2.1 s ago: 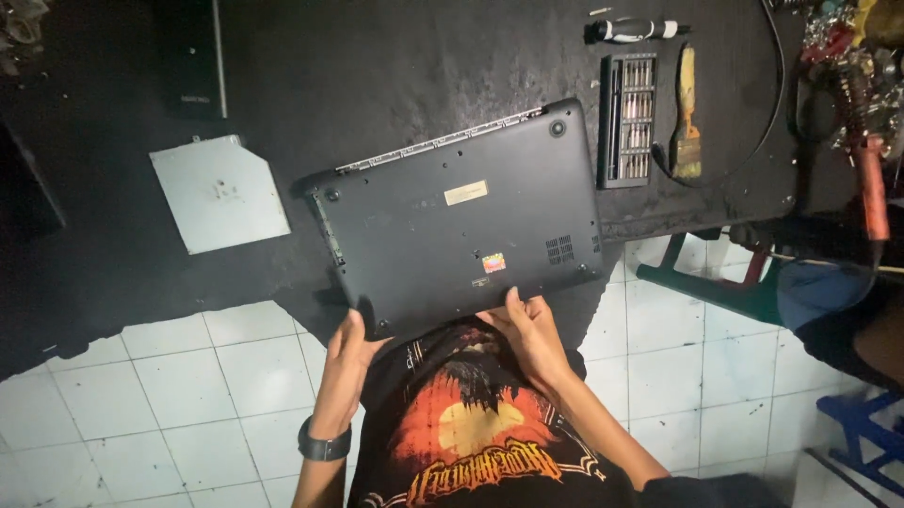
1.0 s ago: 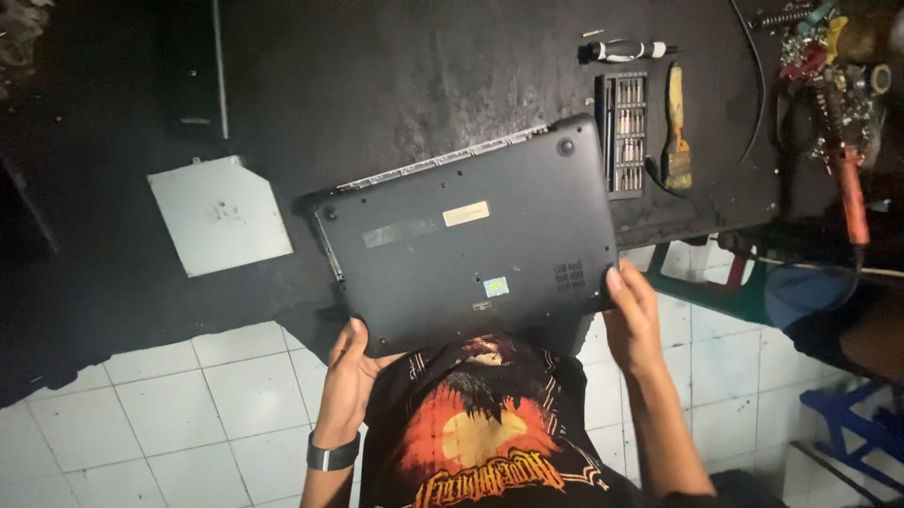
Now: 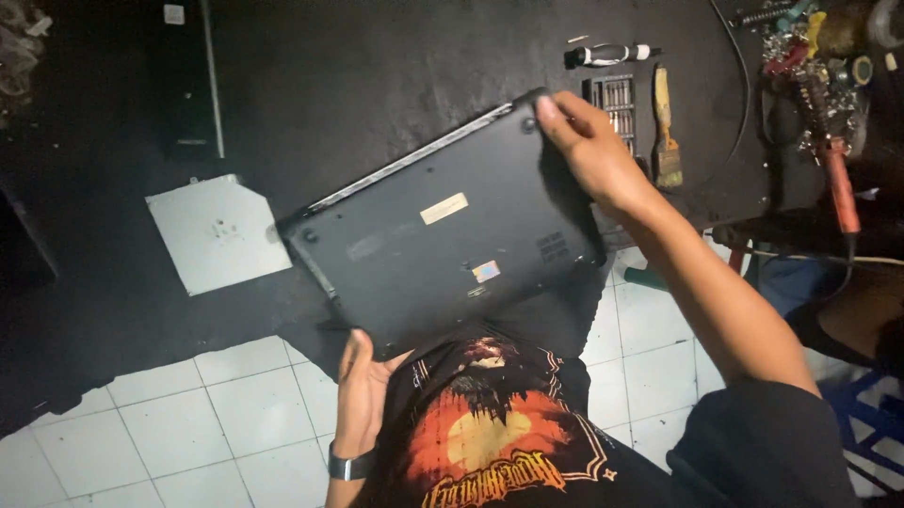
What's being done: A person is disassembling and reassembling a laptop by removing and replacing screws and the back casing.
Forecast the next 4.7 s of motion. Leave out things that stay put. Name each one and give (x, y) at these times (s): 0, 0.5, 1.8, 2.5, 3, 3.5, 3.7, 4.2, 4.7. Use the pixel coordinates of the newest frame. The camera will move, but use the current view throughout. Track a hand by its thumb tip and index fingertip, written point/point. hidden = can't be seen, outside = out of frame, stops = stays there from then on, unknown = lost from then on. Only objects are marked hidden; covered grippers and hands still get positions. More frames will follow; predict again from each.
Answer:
dark gray laptop: (446, 229) (417, 245) (426, 237) (441, 210) (430, 179) (432, 167) (436, 170) stops
left hand: (358, 336)/(357, 331) (324, 344)/(339, 318) (323, 328)/(329, 320) (359, 318)/(372, 340) (393, 207)/(383, 168) (412, 190)/(405, 144) (402, 166)/(377, 114) (402, 159)/(375, 102) (402, 160)/(362, 100)
right hand: (541, 105)/(537, 135) (576, 108)/(559, 85) (560, 276)/(560, 297) (449, 275)/(453, 218) (423, 214)/(428, 164) (423, 204)/(420, 160) (427, 204)/(422, 163) (453, 201)/(442, 184) (696, 108)/(700, 87)

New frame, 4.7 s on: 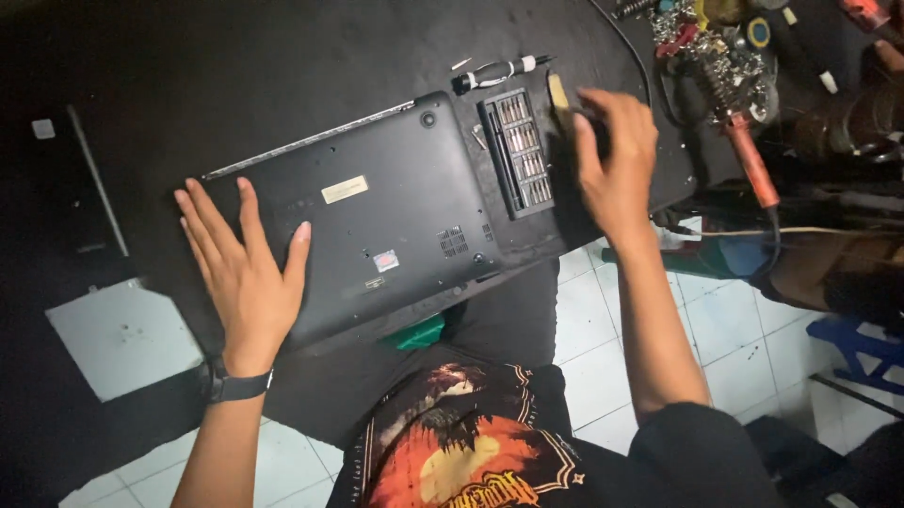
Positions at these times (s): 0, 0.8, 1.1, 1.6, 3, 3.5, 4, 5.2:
black and white screwdriver: (497, 72) (528, 17) (477, 47) (460, 63) (463, 62) (456, 68) (341, 104) (341, 120)
right hand: (578, 117)/(578, 95) (522, 36)/outside (478, 60)/(503, 5) (462, 74)/(477, 25) (437, 86)/(476, 25) (427, 96)/(465, 36) (326, 136)/(338, 74) (328, 147)/(330, 92)

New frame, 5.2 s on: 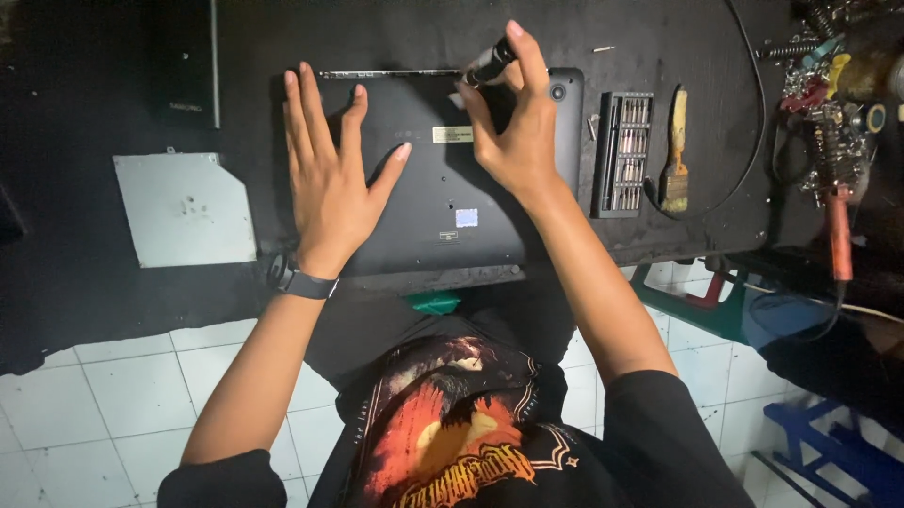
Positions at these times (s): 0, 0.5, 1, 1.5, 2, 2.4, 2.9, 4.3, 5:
black and white screwdriver: (489, 65) (517, 132) (474, 209) (461, 211) (642, 199) (632, 198) (614, 199) (614, 203) (627, 254)
right hand: (465, 87)/(512, 32) (475, 154)/(550, 104) (455, 214)/(492, 192) (464, 211)/(460, 203) (597, 199)/(683, 202) (599, 201)/(670, 192) (584, 208)/(644, 188) (585, 205)/(648, 185) (589, 257)/(660, 253)

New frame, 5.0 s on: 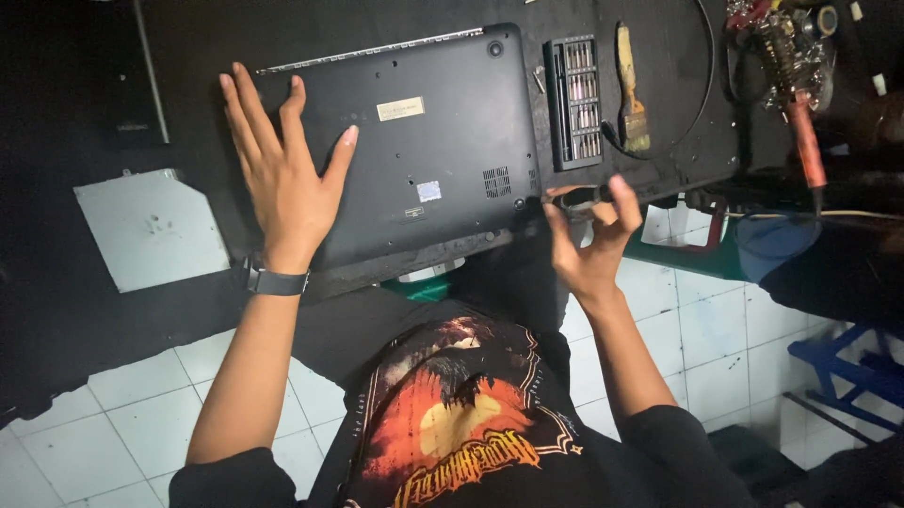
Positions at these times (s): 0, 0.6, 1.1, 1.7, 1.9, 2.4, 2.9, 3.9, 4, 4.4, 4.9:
black and white screwdriver: (581, 196) (566, 206) (535, 219) (495, 225) (498, 229) (447, 242) (388, 262) (292, 272) (285, 277) (279, 287) (267, 272)
left hand: (350, 125)/(302, 84) (351, 126)/(301, 85) (349, 126)/(301, 85) (350, 127)/(297, 83) (349, 127)/(297, 84) (350, 128)/(297, 85) (346, 131)/(294, 89) (294, 261)/(266, 135) (291, 262)/(261, 132) (280, 249)/(267, 130) (285, 251)/(253, 110)
right hand: (549, 208)/(608, 186) (542, 215)/(589, 195) (507, 228)/(573, 211) (486, 230)/(510, 222) (483, 231)/(516, 223) (433, 251)/(473, 231) (384, 262)/(387, 264) (307, 271)/(289, 259) (302, 277)/(279, 268) (285, 282)/(260, 293) (270, 271)/(248, 258)

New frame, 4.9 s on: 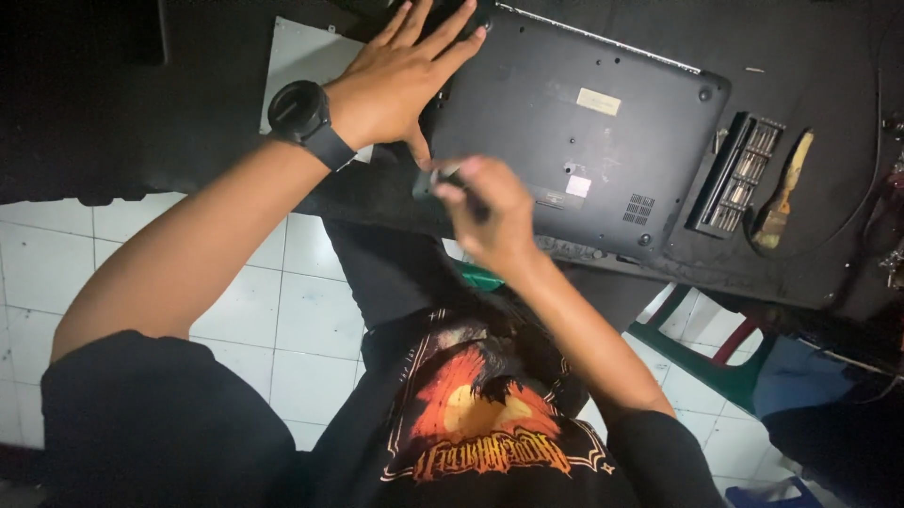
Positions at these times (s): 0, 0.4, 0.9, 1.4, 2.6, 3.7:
black and white screwdriver: (446, 178) (470, 85) (442, 103) outside outside outside
right hand: (441, 179)/(447, 156) (452, 105)/(490, 59) (439, 108)/(442, 76) outside outside (529, 22)/outside

